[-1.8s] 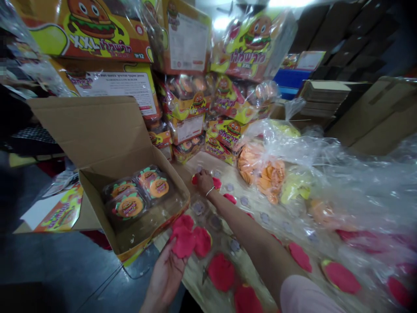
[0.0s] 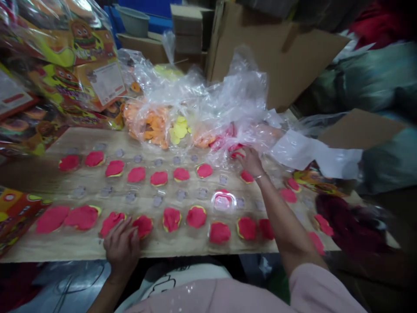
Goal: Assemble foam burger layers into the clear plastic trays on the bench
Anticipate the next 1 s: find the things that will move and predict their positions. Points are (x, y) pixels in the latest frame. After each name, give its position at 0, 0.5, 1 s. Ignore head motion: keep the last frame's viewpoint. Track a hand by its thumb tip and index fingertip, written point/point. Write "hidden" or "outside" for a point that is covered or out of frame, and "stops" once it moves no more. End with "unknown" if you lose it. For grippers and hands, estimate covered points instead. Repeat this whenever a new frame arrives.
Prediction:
stack of red foam slices: (236, 150) (244, 156) (244, 156)
clear plastic clamshell tray with foam layers: (222, 219) (221, 219) (224, 230)
left hand: (135, 231)/(135, 230) (205, 233)/(207, 220) (218, 237)/(215, 218)
right hand: (238, 156)/(239, 151) (230, 208)/(228, 199) (235, 218)/(233, 212)

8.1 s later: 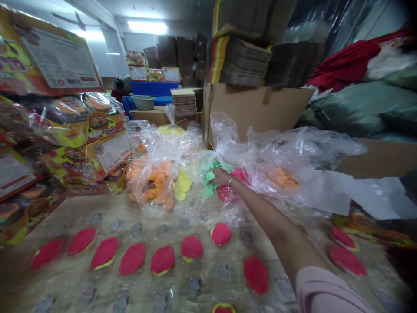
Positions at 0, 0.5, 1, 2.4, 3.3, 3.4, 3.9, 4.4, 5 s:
bunch of green foam lettuce pieces: (210, 178) (220, 182) (222, 245) (225, 263) stops
green foam lettuce piece: hidden hidden hidden hidden hidden hidden (203, 274) (187, 287) (192, 246)
right hand: (211, 182)/(208, 177) (223, 177)/(219, 177) (218, 231)/(214, 232) (208, 200)/(211, 198) outside outside (213, 281)/(209, 282) (191, 301)/(189, 288) (205, 231)/(201, 228)

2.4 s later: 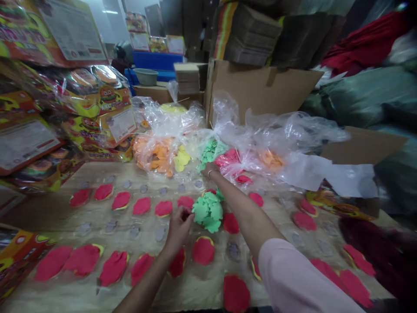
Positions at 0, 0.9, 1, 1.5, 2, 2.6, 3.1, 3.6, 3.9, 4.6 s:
green foam lettuce piece: hidden (174, 274) (176, 273) (177, 261) stops
green foam lettuce piece: hidden hidden hidden (194, 214) (183, 220) (188, 202) (196, 206) (193, 203) (192, 202) hidden
green foam lettuce piece: hidden hidden hidden hidden hidden (222, 194) (221, 193) (223, 193) (235, 208) hidden
left hand: (194, 213)/(191, 216) (169, 264)/(170, 255) (171, 266)/(173, 259) (173, 250)/(175, 253) (178, 221)/(178, 220) (182, 204)/(185, 198) (198, 212)/(197, 204) (198, 202)/(197, 200) (191, 202)/(190, 198) (202, 213)/(199, 206)
right hand: (203, 173)/(205, 171) (178, 260)/(176, 244) (179, 263)/(178, 251) (198, 220)/(196, 221) (182, 227)/(181, 221) (197, 192)/(194, 190) (224, 191)/(220, 190) (226, 194)/(228, 192) (238, 206)/(238, 204) (211, 222)/(211, 210)

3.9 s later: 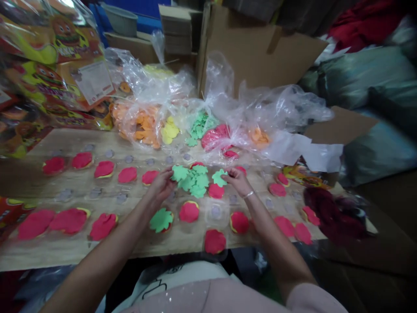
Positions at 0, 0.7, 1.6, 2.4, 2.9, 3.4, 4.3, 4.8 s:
green foam lettuce piece: (220, 178) hidden (217, 192) stops
green foam lettuce piece: hidden (193, 181) (191, 210) stops
green foam lettuce piece: hidden hidden hidden (186, 206) (208, 228) (216, 242) stops
left hand: (178, 171)/(178, 168) (189, 180)/(186, 175) (186, 192)/(187, 182) (180, 206)/(179, 201) (204, 226)/(203, 219) (213, 241)/(220, 239) (184, 183)/(183, 178) (190, 183)/(184, 174)
right hand: (222, 176)/(223, 175) (197, 188)/(198, 178) (193, 208)/(192, 200) (185, 206)/(186, 210) (211, 227)/(207, 222) (220, 242)/(215, 233) (242, 162)/(240, 163) (237, 169)/(237, 164)

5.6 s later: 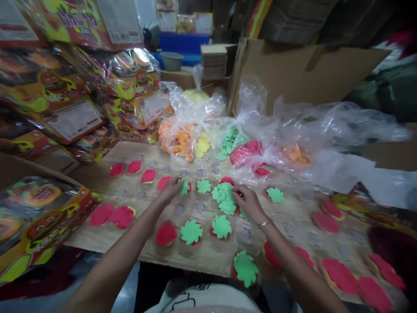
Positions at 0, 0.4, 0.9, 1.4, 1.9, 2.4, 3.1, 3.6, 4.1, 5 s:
green foam lettuce piece: hidden hidden (226, 185) (162, 184) (166, 178) (165, 183) stops
green foam lettuce piece: hidden hidden hidden hidden (237, 196) (239, 180) (226, 182) stops
green foam lettuce piece: hidden hidden hidden hidden hidden (225, 194) (157, 217) (168, 232) (161, 235) (161, 235)
green foam lettuce piece: hidden hidden hidden hidden hidden hidden hidden (232, 195) (189, 225) (144, 226)
left hand: (186, 182)/(185, 182) (188, 185)/(189, 176) (231, 185)/(233, 192) (168, 183)/(167, 177) (184, 179)/(184, 173) (228, 195)/(227, 194) (160, 217)/(158, 214) (166, 231)/(167, 221) (192, 225)/(188, 212) (144, 225)/(146, 218)
right hand: (234, 193)/(232, 194) (226, 194)/(229, 186) (227, 195)/(226, 196) (226, 195)/(229, 190) (233, 200)/(235, 196) (239, 177)/(238, 174) (228, 191)/(229, 188) (234, 193)/(237, 190) (233, 213)/(222, 207) (237, 193)/(237, 197)

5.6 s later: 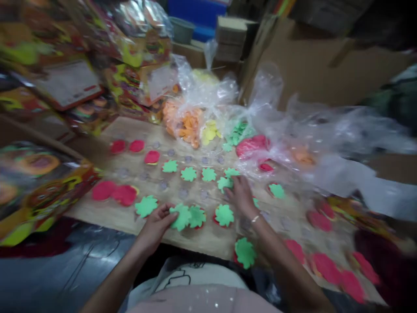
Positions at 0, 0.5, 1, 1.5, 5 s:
bunch of green foam lettuce pieces: (224, 183) (225, 189) (219, 190) (212, 189) hidden
green foam lettuce piece: (180, 217) (129, 195) (132, 194) (131, 195) hidden
left hand: (181, 213)/(178, 211) (125, 195)/(126, 191) (127, 193)/(129, 185) (129, 194)/(130, 195) unknown
right hand: (229, 189)/(229, 182) (227, 190)/(231, 189) (222, 190)/(228, 191) (218, 190)/(220, 187) (228, 150)/(230, 144)

